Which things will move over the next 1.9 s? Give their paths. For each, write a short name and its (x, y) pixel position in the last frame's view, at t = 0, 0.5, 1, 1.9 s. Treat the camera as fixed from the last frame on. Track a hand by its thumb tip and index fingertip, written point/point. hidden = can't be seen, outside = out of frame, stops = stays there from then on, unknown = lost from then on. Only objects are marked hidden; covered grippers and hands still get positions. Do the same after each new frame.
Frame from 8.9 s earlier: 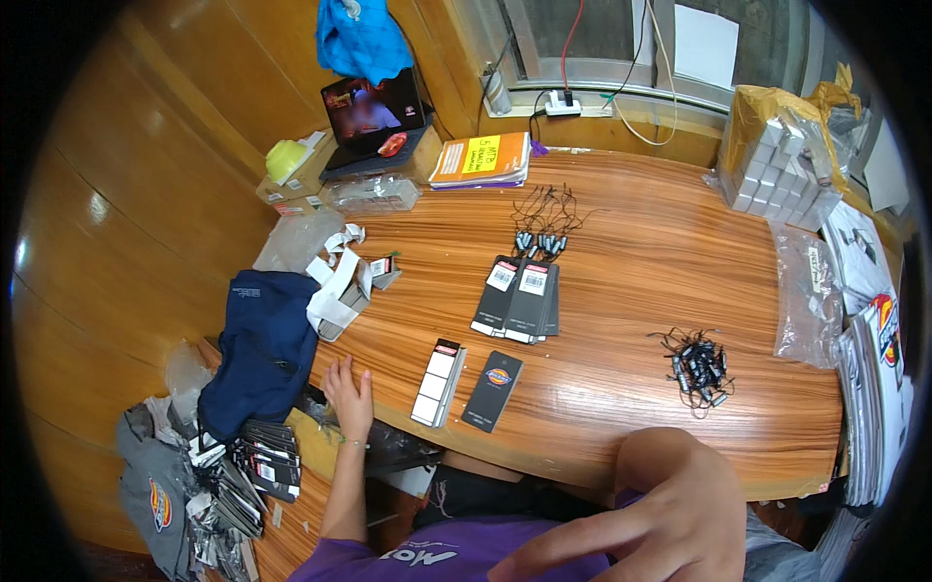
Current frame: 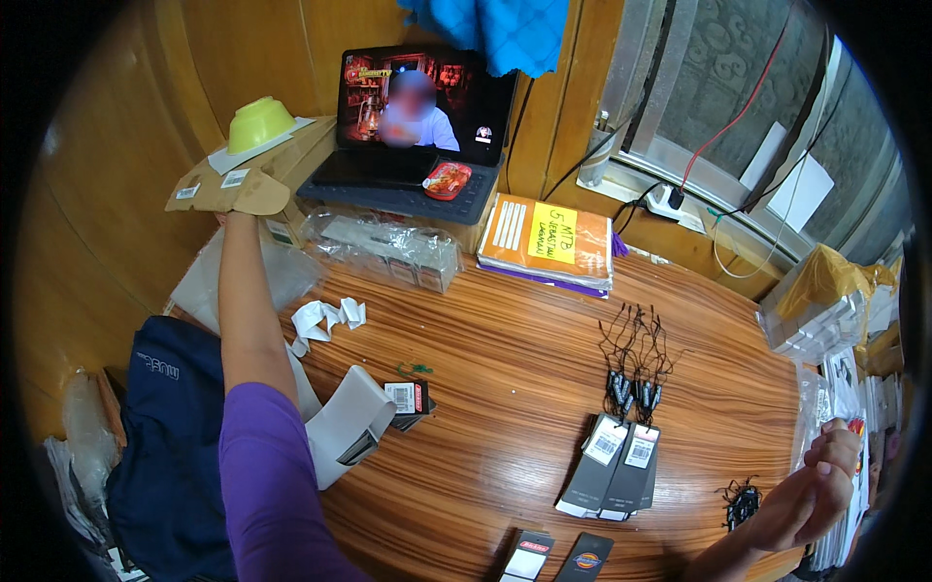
right hand: (815, 489)/(827, 456) (820, 489)/(831, 463) (845, 470)/(853, 449) (743, 506)/(758, 446)

